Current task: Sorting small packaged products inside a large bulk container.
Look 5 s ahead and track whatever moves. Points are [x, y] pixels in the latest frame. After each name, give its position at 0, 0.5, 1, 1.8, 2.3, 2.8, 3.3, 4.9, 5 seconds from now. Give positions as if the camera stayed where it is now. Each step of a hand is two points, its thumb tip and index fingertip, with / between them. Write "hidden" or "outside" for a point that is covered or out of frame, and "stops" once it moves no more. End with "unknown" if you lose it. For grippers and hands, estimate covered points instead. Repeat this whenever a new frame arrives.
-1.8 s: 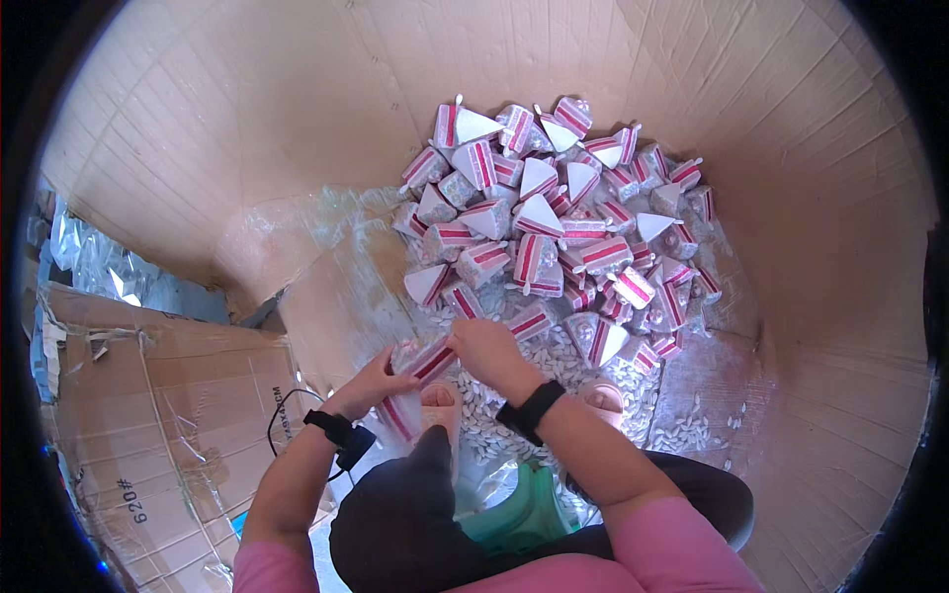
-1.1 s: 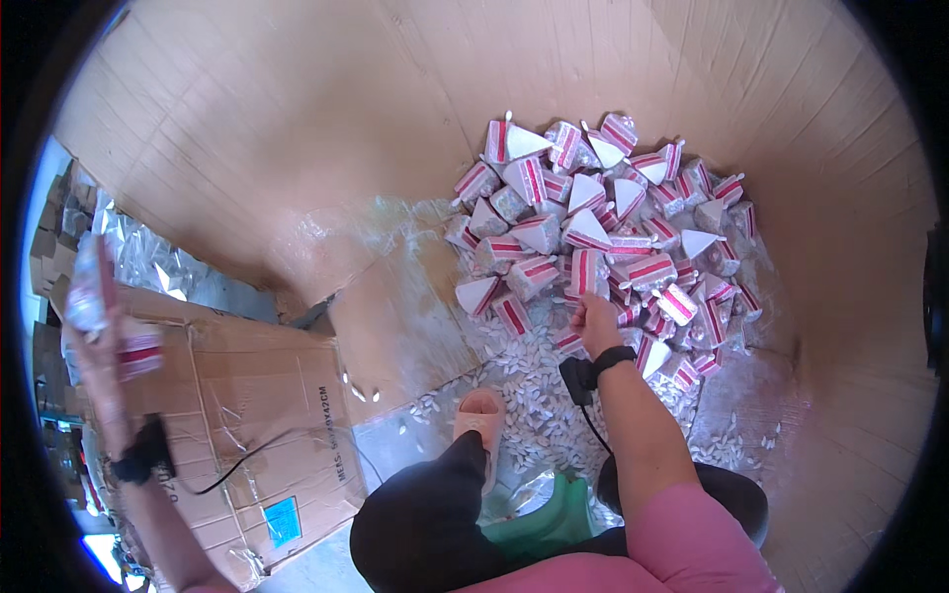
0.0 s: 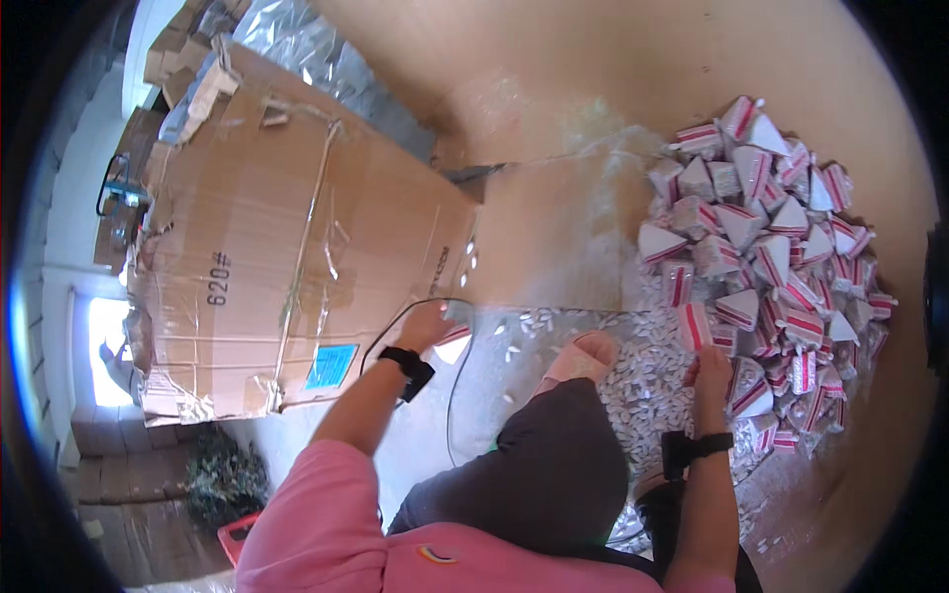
wrapped pink-striped cake slice: [452, 342] [457, 340] [473, 371] [92, 163] hidden hidden hidden hidden hidden
wrapped pink-striped cake slice: [694, 326] [662, 376] [660, 370] [652, 376] [607, 335] [617, 300] [622, 353] [654, 285] [675, 295]
wrapped pink-striped cake slice: [710, 340] [710, 340] [710, 340] [710, 340] [710, 340] [710, 340] [709, 341] [732, 385] [732, 385]
left hand: [452, 322]/[444, 310] [460, 360]/[436, 329] [474, 382]/[466, 370] [120, 142]/[102, 153] [533, 241]/[543, 238] [604, 282]/[598, 259] [624, 301]/[620, 313] [635, 264]/[629, 251] [650, 277]/[642, 252]
right hand: [706, 344]/[699, 360] [677, 391]/[673, 405] [673, 374]/[669, 391] [667, 373]/[662, 388] [637, 346]/[633, 359] [623, 344]/[626, 344] [715, 358]/[722, 346] [678, 306]/[672, 304] [671, 306]/[652, 316]

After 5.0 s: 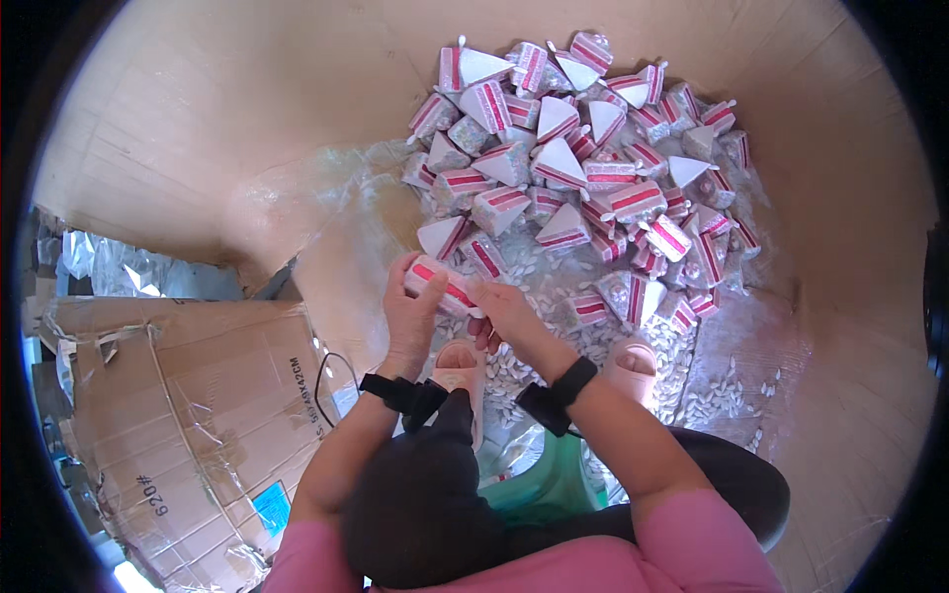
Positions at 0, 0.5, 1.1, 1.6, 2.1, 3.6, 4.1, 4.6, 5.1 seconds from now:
wrapped pink-striped cake slice: [443, 286] [423, 301] [439, 336] [448, 371] [403, 366] hidden hidden hidden hidden
wrapped pink-striped cake slice: [587, 308] [587, 308] [573, 313] [479, 304] [405, 292] hidden hidden hidden hidden
wrapped pink-striped cake slice: [614, 291] [614, 291] [614, 291] [614, 291] [573, 305] [328, 407] [327, 486] [152, 445] [317, 307]
left hand: [438, 274]/[420, 256] [390, 263]/[409, 266] [426, 287]/[442, 287] [476, 329]/[466, 287] [413, 317]/[393, 287] [339, 299]/[344, 281] [309, 286]/[345, 280] [175, 249]/[204, 217] [310, 251]/[331, 242]
right hand: [470, 286]/[466, 305] [440, 322]/[449, 333] [569, 322]/[568, 292] [494, 292]/[486, 264] [567, 313]/[584, 286] [403, 348]/[412, 347] [412, 378]/[432, 398] [891, 226]/[876, 222] [659, 235]/[659, 241]

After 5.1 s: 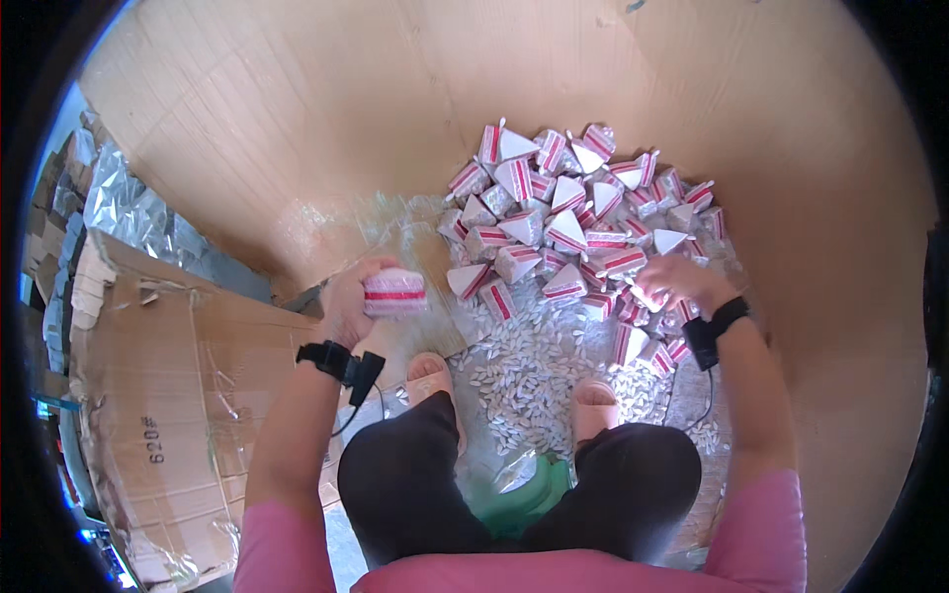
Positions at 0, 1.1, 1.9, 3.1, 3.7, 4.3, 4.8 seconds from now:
wrapped pink-striped cake slice: [394, 292] [422, 317] [468, 330] [470, 370] [455, 370] [426, 340] [75, 276]
wrapped pink-striped cake slice: [649, 294] [494, 311] [525, 333] [510, 375] [494, 371] [450, 319] [46, 223]
wrapped pink-striped cake slice: [564, 283] [564, 283] [564, 283] [564, 283] [564, 283] [565, 321] [580, 334]
left hand: [374, 262]/[390, 260] [431, 320]/[455, 331] [456, 342]/[473, 350] [489, 382]/[497, 370] [475, 377]/[480, 370] [438, 332]/[449, 331] [47, 256]/[69, 228]
right hand: [645, 280]/[645, 286] [512, 320]/[510, 332] [544, 324]/[539, 349] [538, 373]/[546, 384] [567, 289]/[567, 301] [579, 320]/[567, 323] [587, 327]/[574, 327]

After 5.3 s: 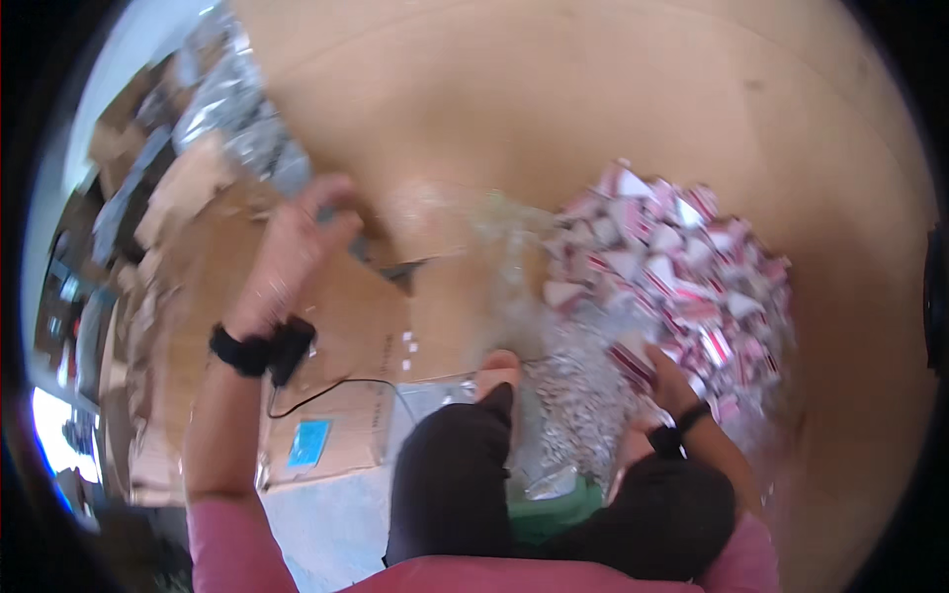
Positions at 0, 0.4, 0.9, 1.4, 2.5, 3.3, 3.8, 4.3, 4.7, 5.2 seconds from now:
wrapped pink-striped cake slice: [632, 363] [613, 361] [608, 355] [599, 351] [602, 382] [554, 344] [555, 351] [140, 225] hidden hidden
wrapped pink-striped cake slice: [690, 394] [690, 394] [690, 394] [691, 396] [656, 339] [634, 299] [607, 281] [102, 153] hidden hidden
left hand: [355, 222]/[349, 189] [608, 351]/[603, 338] [590, 332]/[595, 338] [587, 325]/[594, 330] [620, 342]/[628, 318] [572, 295]/[596, 270] [567, 296]/[586, 260] [120, 173]/[104, 154] [140, 199]/[127, 161] [546, 305]/[555, 278]
right hand: [654, 348]/[637, 353] [620, 348]/[602, 371] [611, 376]/[609, 384] [675, 416]/[675, 401] [673, 350]/[661, 344] [679, 326]/[682, 344] [688, 310]/[691, 302] [672, 409]/[672, 402] [683, 444]/[677, 438] [664, 418]/[664, 405]

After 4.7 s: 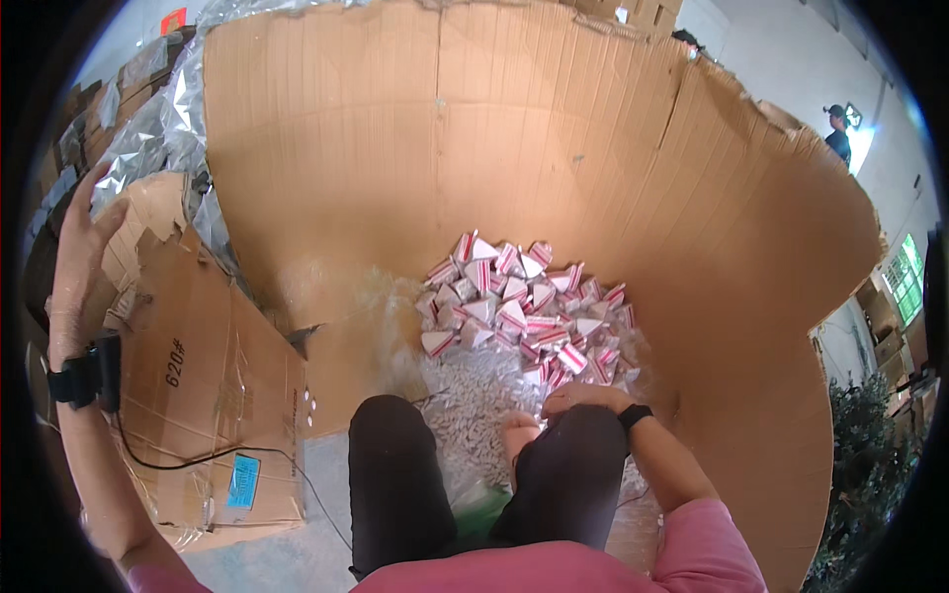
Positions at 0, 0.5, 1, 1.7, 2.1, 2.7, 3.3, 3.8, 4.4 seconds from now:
wrapped pink-striped cake slice: hidden hidden hidden hidden hidden [521, 369] [521, 369] [482, 355] [432, 357]
left hand: [114, 207]/[106, 166] [415, 328]/[417, 312] [434, 352]/[431, 346] [425, 355]/[423, 350] [399, 361]/[397, 357] [409, 360]/[409, 355] [416, 354]/[413, 352] [470, 352]/[463, 345] [433, 333]/[438, 345]
right hand: [553, 419]/[547, 419] [533, 419]/[530, 410] [585, 393]/[579, 399] [625, 383]/[628, 375] [604, 380]/[612, 378] [519, 403]/[531, 392] [535, 430]/[550, 421] [494, 334]/[502, 332] [458, 363]/[465, 362]

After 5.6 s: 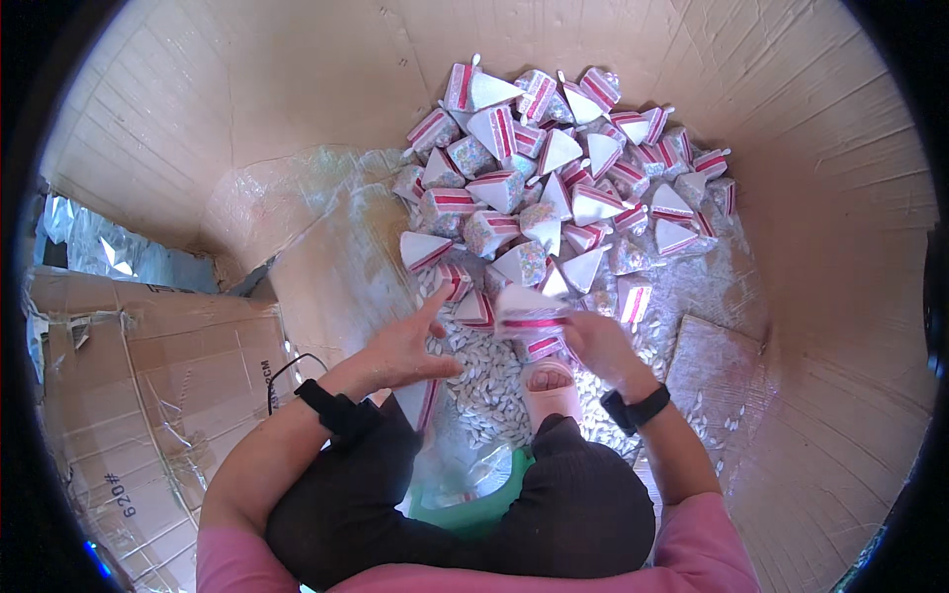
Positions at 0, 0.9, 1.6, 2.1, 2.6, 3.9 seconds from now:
wrapped pink-striped cake slice: [418, 400] [385, 407] [361, 381] hidden hidden hidden
wrapped pink-striped cake slice: [529, 313] [439, 339] [376, 300] hidden hidden hidden
wrapped pink-striped cake slice: [543, 347] [543, 347] [498, 308] [594, 301] [456, 263] [363, 295]
left hand: [458, 362]/[444, 299] [427, 368]/[437, 330] [379, 334]/[381, 296] unknown
right hand: [568, 330]/[568, 329] [547, 318]/[544, 315] [520, 315]/[524, 315] [603, 313]/[611, 321] [499, 269]/[505, 283] [606, 318]/[610, 291]

